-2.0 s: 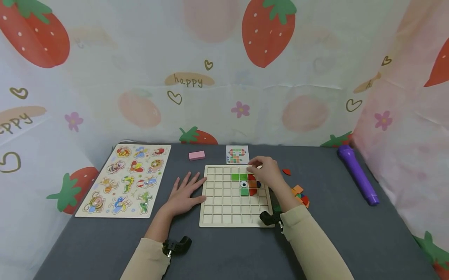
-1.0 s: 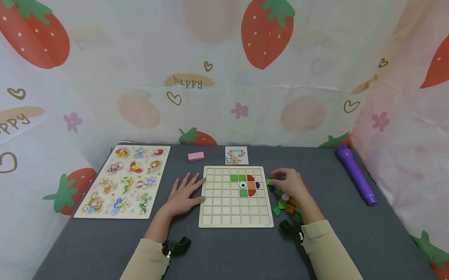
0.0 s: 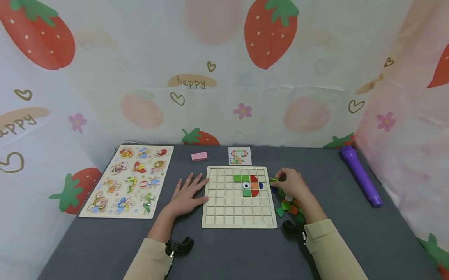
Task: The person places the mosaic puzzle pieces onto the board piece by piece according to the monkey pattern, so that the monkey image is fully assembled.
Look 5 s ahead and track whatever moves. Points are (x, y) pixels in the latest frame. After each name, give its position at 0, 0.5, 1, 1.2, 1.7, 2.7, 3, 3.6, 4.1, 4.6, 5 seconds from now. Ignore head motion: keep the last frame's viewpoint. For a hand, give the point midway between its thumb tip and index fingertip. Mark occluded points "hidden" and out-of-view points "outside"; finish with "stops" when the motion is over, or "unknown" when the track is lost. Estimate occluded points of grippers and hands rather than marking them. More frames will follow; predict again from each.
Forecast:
light green square tile: (274, 180) (265, 175) (250, 173) (244, 174) (231, 173) (229, 179) stops
right hand: (267, 179) (259, 174) (247, 170) (241, 172) (229, 170) (228, 173) (236, 170) (258, 168) (274, 167) (280, 169) (279, 169)

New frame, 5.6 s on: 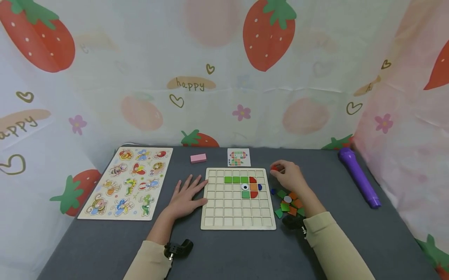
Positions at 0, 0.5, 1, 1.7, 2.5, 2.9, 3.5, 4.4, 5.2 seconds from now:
red quarter-circle tile: (274, 168) (248, 174) (226, 178) (219, 181) stops
orange square tile: (299, 192) (299, 192) (299, 192) (299, 192) (299, 192) (299, 192) (299, 192) (298, 192) (275, 184)
right hand: (265, 168) (243, 172) (225, 174) (217, 175) (233, 181) (252, 182) (285, 181) (290, 186) (269, 182)

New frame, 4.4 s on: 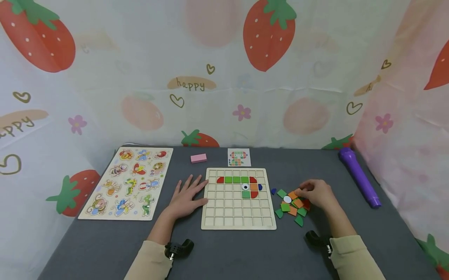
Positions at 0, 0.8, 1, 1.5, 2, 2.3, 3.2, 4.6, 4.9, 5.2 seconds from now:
orange square tile: (298, 191) (275, 184) (265, 185) (244, 185) (227, 187) (221, 186) stops
blue semicircle tile: (274, 191) (274, 191) (274, 191) (274, 191) (274, 191) (274, 191) (274, 191) (274, 189) (273, 187) (264, 183)
right hand: (290, 186) (269, 182) (260, 180) (241, 180) (226, 181) (219, 180) (229, 180) (267, 186) (267, 185) (258, 181)

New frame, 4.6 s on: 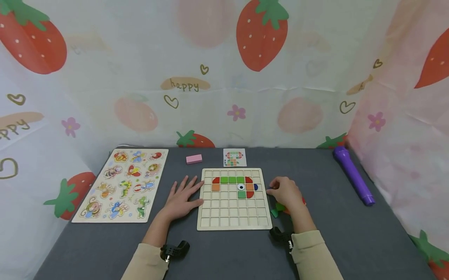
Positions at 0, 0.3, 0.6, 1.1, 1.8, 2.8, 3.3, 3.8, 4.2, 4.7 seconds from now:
blue semicircle tile: (269, 189) (269, 187) (259, 183) (230, 182) (208, 188) stops
right hand: (263, 186) (262, 184) (254, 181) (226, 180) (207, 182) (219, 183) (244, 183) (270, 187) (275, 193) (275, 195)

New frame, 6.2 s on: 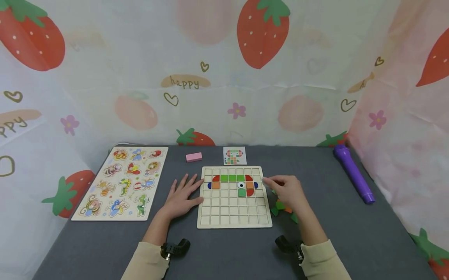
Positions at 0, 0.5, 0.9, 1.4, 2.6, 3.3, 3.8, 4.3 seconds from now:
round white eye tile: (265, 180) (237, 178) (226, 185) stops
right hand: (258, 178) (232, 176) (222, 179) (222, 179) (280, 179) (277, 185) (274, 188) (274, 199)

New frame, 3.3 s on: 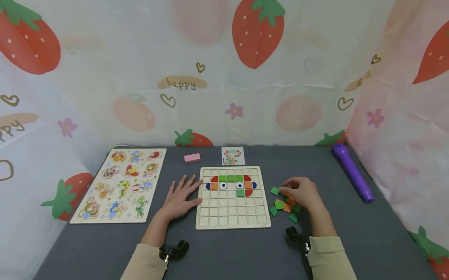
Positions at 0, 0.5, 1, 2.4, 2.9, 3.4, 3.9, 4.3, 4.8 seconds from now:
light green square tile: (279, 205) (279, 205) (278, 204) (225, 191) stops
right hand: (275, 185) (273, 188) (273, 199) (222, 185) (220, 188) (234, 182) (270, 178) (292, 185) (293, 193)

